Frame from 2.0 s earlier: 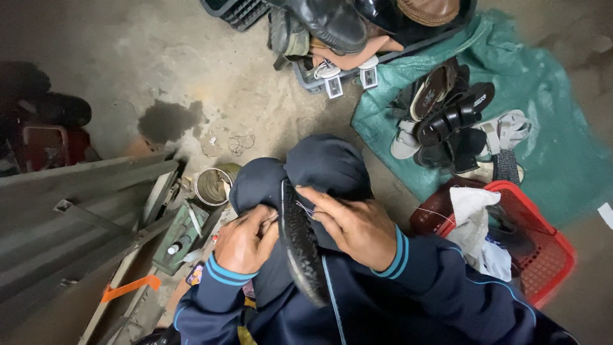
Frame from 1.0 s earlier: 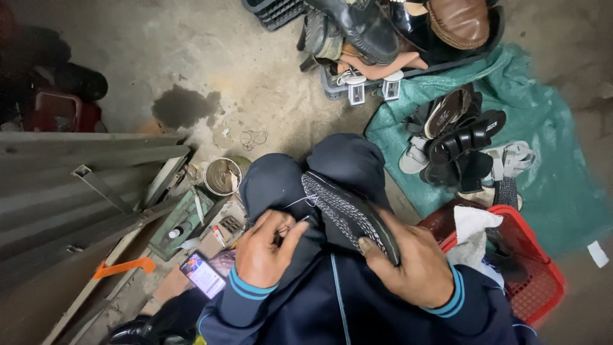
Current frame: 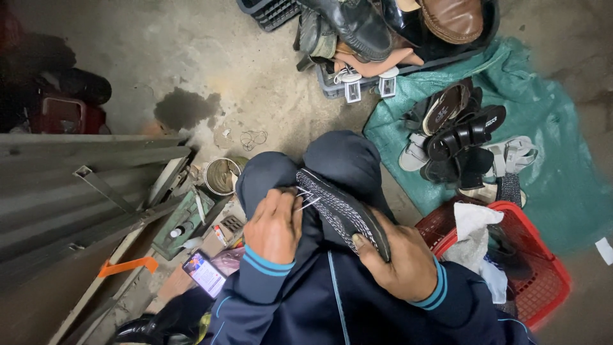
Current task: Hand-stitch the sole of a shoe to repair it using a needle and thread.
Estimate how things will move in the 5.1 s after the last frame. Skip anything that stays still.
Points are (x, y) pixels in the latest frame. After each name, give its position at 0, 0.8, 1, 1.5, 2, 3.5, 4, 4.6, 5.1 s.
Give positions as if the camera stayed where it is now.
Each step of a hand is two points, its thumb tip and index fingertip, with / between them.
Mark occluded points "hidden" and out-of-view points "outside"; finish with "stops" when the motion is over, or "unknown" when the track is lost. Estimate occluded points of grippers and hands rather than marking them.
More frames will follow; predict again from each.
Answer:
black shoe sole with white stitching: (343, 213) (339, 208) (341, 210) (334, 216) (327, 228) (335, 220) (377, 185) stops
stitching awl needle: (301, 196) (44, 289) (149, 257) (304, 212) (306, 222) (311, 216) (297, 211) (325, 203) (327, 202)
white thread: (309, 201) (192, 243) (261, 207) (261, 212) (341, 190) (254, 216) (248, 217) (265, 215) (267, 213)
left hand: (298, 199)/(292, 198) (36, 301)/(76, 306) (169, 236)/(148, 226) (304, 224)/(311, 209) (305, 230)/(310, 211) (313, 224)/(314, 210) (305, 218)/(303, 197) (318, 229)/(325, 204) (318, 228)/(326, 202)
right hand: (356, 239)/(355, 206) (351, 238)/(357, 207) (355, 239)/(356, 210) (340, 246)/(347, 209) (395, 186)/(407, 164) (366, 264)/(368, 254) (400, 194)/(387, 220) (407, 198)/(409, 233) (406, 198)/(394, 211)

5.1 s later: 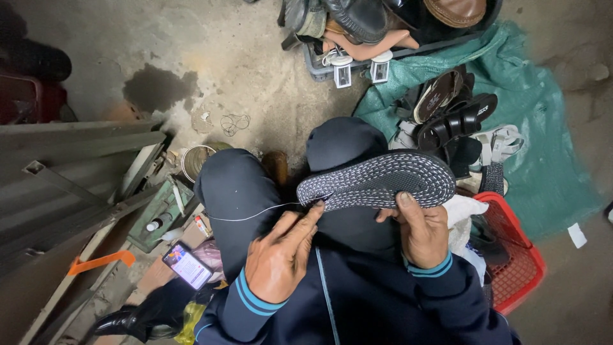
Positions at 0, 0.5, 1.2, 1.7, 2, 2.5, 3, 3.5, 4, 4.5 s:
black shoe sole with white stitching: (377, 181) (375, 205) (306, 250) (302, 251) (304, 252) (304, 251) (304, 249) (288, 253) (335, 240) (341, 232)
stitching awl needle: (321, 201) (318, 203) (285, 214) hidden hidden hidden (315, 208) (230, 251) (300, 226) (299, 219)
white thread: (255, 214) (250, 219) (335, 188) (325, 206) (322, 211) (316, 207) (323, 212) (331, 222) (292, 215) (307, 221)
left hand: (311, 229)/(320, 202) (300, 232)/(318, 202) (275, 226)/(285, 213) (289, 224)/(285, 228) (286, 218)/(288, 223) (285, 217)/(290, 218) (284, 220)/(289, 215) (260, 258)/(232, 254) (328, 246)/(291, 234) (303, 219)/(296, 231)
right hand: (403, 195)/(390, 208) (381, 224)/(386, 202) (328, 267)/(316, 237) (326, 213)/(332, 213) (347, 244)/(343, 249) (323, 211)/(314, 206) (332, 213)/(320, 187) (368, 243)/(373, 242) (341, 304)/(354, 222) (352, 261)/(350, 219)

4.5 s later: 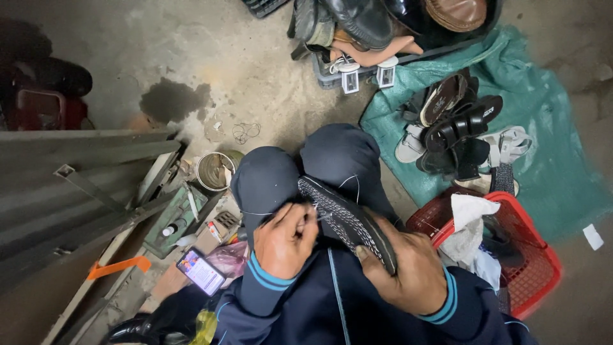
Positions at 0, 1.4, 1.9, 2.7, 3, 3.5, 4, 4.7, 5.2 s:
black shoe sole with white stitching: (349, 222) (334, 217) (298, 230) (300, 227) (308, 229) (318, 227) (360, 191) (363, 186) (364, 198)
stitching awl needle: (308, 213) (228, 246) (113, 288) (271, 212) (289, 220) (294, 222) (288, 198) (324, 193) (321, 196)
white thread: (316, 215) (271, 218) (300, 196) (311, 240) (312, 203) (344, 243) (231, 221) (264, 203) (265, 204)
left hand: (312, 212)/(305, 225) (221, 253)/(213, 280) (120, 273)/(116, 272) (275, 214)/(273, 218) (295, 226)/(298, 210) (304, 223)/(304, 211) (280, 222)/(286, 204) (308, 222)/(316, 200) (297, 230)/(313, 200)
right hand: (360, 250)/(358, 210) (335, 249)/(343, 203) (414, 161)/(438, 136) (369, 229)/(371, 258) (323, 307)/(327, 204) (343, 298)/(330, 237) (380, 205)/(380, 228) (388, 204)/(380, 211) (373, 224)/(377, 241)

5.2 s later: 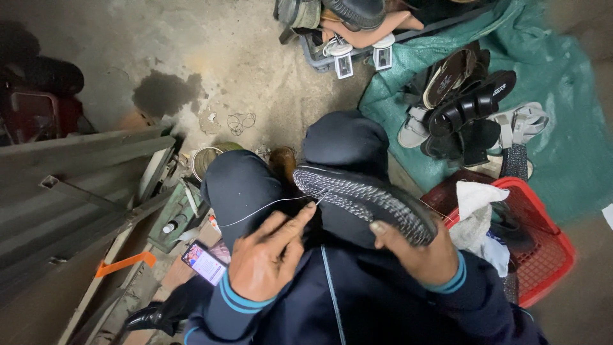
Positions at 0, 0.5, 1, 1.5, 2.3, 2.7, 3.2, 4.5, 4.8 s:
black shoe sole with white stitching: (366, 199) (330, 232) (300, 244) (299, 247) (308, 238) (287, 242) (331, 231) (337, 213) (339, 213)
stitching awl needle: (319, 199) (304, 211) hidden hidden (317, 203) (231, 245) (308, 238) (279, 218) (300, 208)
white thread: (261, 210) (337, 218) (325, 190) (319, 213) (321, 208) (324, 212) (274, 218) (297, 208) (303, 209)
left hand: (295, 236)/(311, 204) (287, 223)/(303, 206) (288, 225)/(286, 219) (286, 222)/(288, 221) (284, 211)/(287, 216) (255, 251)/(232, 249) (338, 251)/(307, 242) (286, 211)/(275, 221) (293, 215)/(299, 196)
right hand: (376, 228)/(381, 244) (335, 254)/(338, 222) (329, 215)/(331, 189) (326, 221)/(340, 225) (330, 215)/(312, 185) (334, 234)/(332, 205) (359, 305)/(365, 254) (356, 234)/(364, 225) (359, 234)/(367, 229)

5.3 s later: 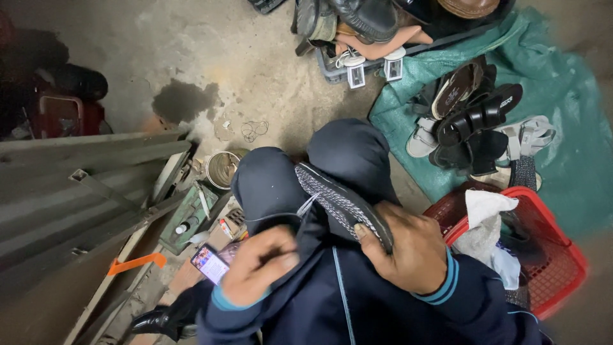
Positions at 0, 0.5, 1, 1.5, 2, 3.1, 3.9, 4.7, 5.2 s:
black shoe sole with white stitching: (345, 205) (337, 210) (336, 211) (316, 224) (331, 217) (356, 190) (360, 186) (333, 219) (310, 231)
stitching awl needle: (206, 248) (109, 291) (300, 210) (292, 223) (301, 217) (289, 198) (324, 191) (313, 201) hidden
white thread: (306, 205) (255, 218) (305, 203) (317, 193) (258, 200) (241, 205) (247, 205) (340, 210) (345, 179)
left hand: (296, 257)/(287, 263) (127, 270)/(118, 273) (298, 222)/(296, 214) (299, 225)/(301, 210) (311, 224)/(312, 205) (289, 219)/(288, 192) (309, 219)/(317, 196) (292, 220)/(311, 200) (283, 212)/(292, 204)
right hand: (360, 228)/(372, 221) (345, 235)/(359, 229) (341, 273)/(374, 243) (327, 207)/(323, 176) (370, 236)/(353, 214) (380, 206)/(382, 229) (383, 201)/(383, 222) (334, 245)/(343, 209) (375, 185)/(390, 174)

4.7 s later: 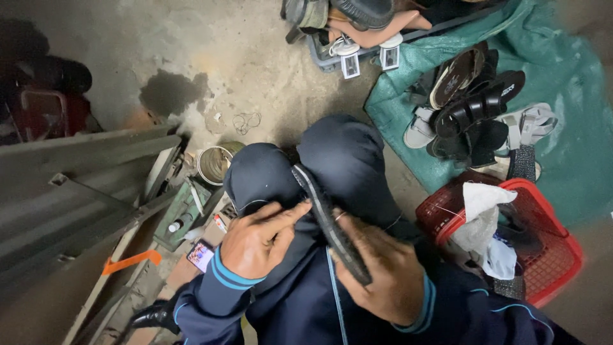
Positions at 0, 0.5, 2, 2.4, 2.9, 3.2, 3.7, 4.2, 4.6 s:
black shoe sole with white stitching: (331, 224) (309, 236) (306, 236) (326, 235) (334, 224) (335, 224) (338, 219) stops
stitching awl needle: (310, 204) hidden (240, 245) (309, 236) (306, 224) (295, 250) (304, 214) (307, 211) (306, 201)
white thread: (339, 217) (344, 183) (272, 224) (295, 218) (254, 216) (304, 225) (304, 232) (311, 232) (311, 230)
left hand: (289, 224)/(309, 203) (279, 217)/(289, 207) (266, 257)/(247, 250) (327, 241)/(301, 244) (312, 234)/(311, 230) (313, 249)/(309, 248) (293, 225)/(306, 221) (294, 219)/(308, 211) (297, 210)/(307, 196)
right hand: (333, 253)/(343, 216) (376, 189)/(392, 177) (342, 235)/(361, 243) (332, 292)/(341, 213) (345, 250)/(338, 213) (346, 251)/(338, 219) (355, 244)/(346, 216) (359, 244)/(350, 214) (360, 242)/(352, 213)

